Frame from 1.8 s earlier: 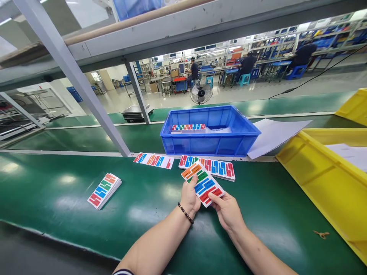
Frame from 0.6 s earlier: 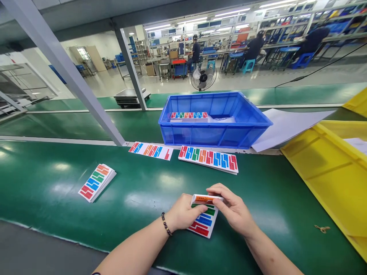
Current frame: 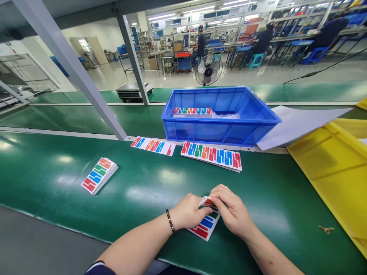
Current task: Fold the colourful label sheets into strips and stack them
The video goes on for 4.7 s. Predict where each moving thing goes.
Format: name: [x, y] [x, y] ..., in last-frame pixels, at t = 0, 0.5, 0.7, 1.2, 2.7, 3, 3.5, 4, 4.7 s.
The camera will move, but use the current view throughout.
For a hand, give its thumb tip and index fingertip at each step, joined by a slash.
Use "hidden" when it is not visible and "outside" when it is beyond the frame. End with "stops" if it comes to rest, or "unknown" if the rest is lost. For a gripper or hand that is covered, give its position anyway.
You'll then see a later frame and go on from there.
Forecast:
stack of folded colourful label sheets: [206, 218] [206, 219] [206, 220] [205, 228] [207, 200] [212, 199] [207, 186] [212, 223] [209, 219]
left hand: [210, 210]/[209, 218] [211, 210]/[209, 217] [211, 211]/[209, 218] [213, 214]/[209, 222] [199, 186]/[195, 198] [203, 197]/[206, 191] [194, 186]/[198, 185] [194, 209]/[198, 210] [195, 209]/[203, 206]
right hand: [213, 195]/[209, 205] [209, 197]/[205, 206] [208, 197]/[203, 205] [206, 198]/[208, 209] [212, 203]/[211, 200] [221, 200]/[224, 209] [221, 190]/[217, 180] [234, 222]/[224, 223] [227, 215]/[216, 209]

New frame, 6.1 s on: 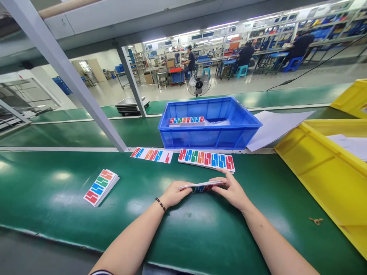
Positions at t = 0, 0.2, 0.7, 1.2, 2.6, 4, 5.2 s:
stack of folded colourful label sheets: [202, 186] [202, 188] [195, 188] [199, 179] [199, 213] [199, 229] [197, 203]
left hand: [192, 189]/[197, 188] [192, 191]/[196, 189] [192, 190]/[196, 191] [187, 176]/[191, 174] [202, 202]/[203, 211] [209, 217]/[201, 226] [196, 189]/[201, 189]
right hand: [212, 186]/[212, 179] [211, 187]/[207, 188] [197, 195]/[192, 171] [199, 178]/[196, 180] [208, 191]/[206, 198] [202, 199]/[208, 211] [200, 197]/[197, 194]

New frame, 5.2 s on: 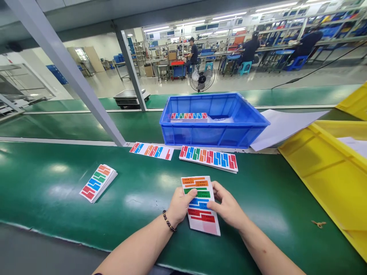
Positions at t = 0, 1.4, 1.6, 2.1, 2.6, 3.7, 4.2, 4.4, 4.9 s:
stack of folded colourful label sheets: [200, 204] [209, 197] [201, 194] [202, 185] [203, 184] [205, 181] [204, 186] stops
left hand: [199, 190]/[203, 189] [200, 201]/[199, 189] [198, 198]/[200, 186] [191, 187]/[193, 183] [190, 185]/[190, 184] [189, 185]/[193, 181] [190, 189]/[193, 186] stops
right hand: [203, 198]/[200, 194] [222, 200]/[223, 208] [215, 195]/[213, 200] [226, 189]/[225, 183] [227, 185]/[225, 187] [240, 178]/[239, 179] [252, 173]/[254, 174] [227, 181]/[229, 186] [241, 175]/[242, 176]

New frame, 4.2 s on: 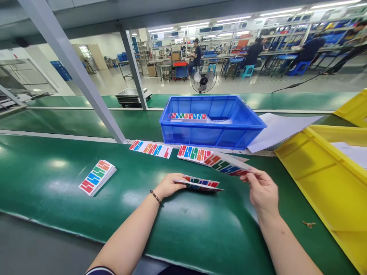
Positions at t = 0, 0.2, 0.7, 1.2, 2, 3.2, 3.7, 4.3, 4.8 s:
right hand: [246, 172]/[248, 174] [222, 180]/[224, 185] [236, 174]/[237, 176] [228, 181]/[228, 181] [219, 187]/[220, 189] [225, 182]/[223, 185] [229, 177]/[226, 178] [217, 188]/[216, 190] [237, 178]/[236, 180]

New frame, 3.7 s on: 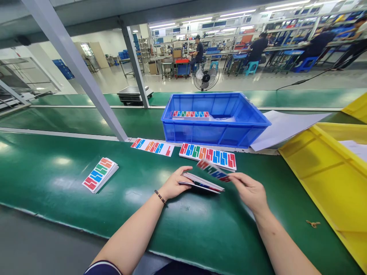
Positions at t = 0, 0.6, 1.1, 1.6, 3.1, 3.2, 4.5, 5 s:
left hand: [192, 186]/[194, 185] [190, 185]/[194, 181] [187, 179]/[191, 179] [192, 184]/[194, 184] [189, 182]/[193, 181] [190, 184]/[193, 184] [193, 185]/[187, 163] [191, 184]/[188, 162]
right hand: [232, 176]/[229, 176] [220, 186]/[218, 188] [240, 176]/[239, 178] [225, 182]/[226, 188] [263, 170]/[263, 173] [267, 170]/[268, 174] [213, 184]/[212, 184] [213, 180]/[215, 167]

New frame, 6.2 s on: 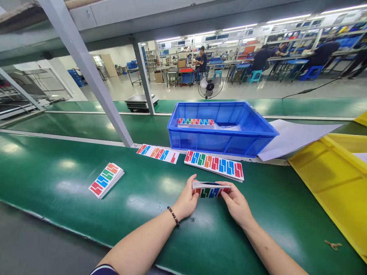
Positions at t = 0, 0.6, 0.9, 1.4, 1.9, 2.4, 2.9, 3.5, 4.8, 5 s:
stack of folded colourful label sheets: [210, 190] [210, 187] [198, 181] [213, 197] [214, 209] [213, 213] [212, 220] [211, 221] [209, 192] [209, 193]
left hand: [196, 194]/[197, 176] [196, 184]/[195, 179] [199, 178]/[200, 176] [210, 203]/[215, 205] [211, 210]/[209, 215] [211, 212]/[209, 218] [211, 216]/[211, 223] [213, 217]/[211, 222] [219, 209]/[201, 174] [220, 212]/[203, 175]
right hand: [220, 190]/[217, 184] [222, 190]/[220, 185] [208, 190]/[208, 184] [232, 204]/[226, 184] [232, 200]/[230, 207] [225, 205]/[220, 207] [223, 209]/[220, 212] [221, 209]/[217, 207] [208, 208]/[211, 214] [205, 213]/[206, 214]

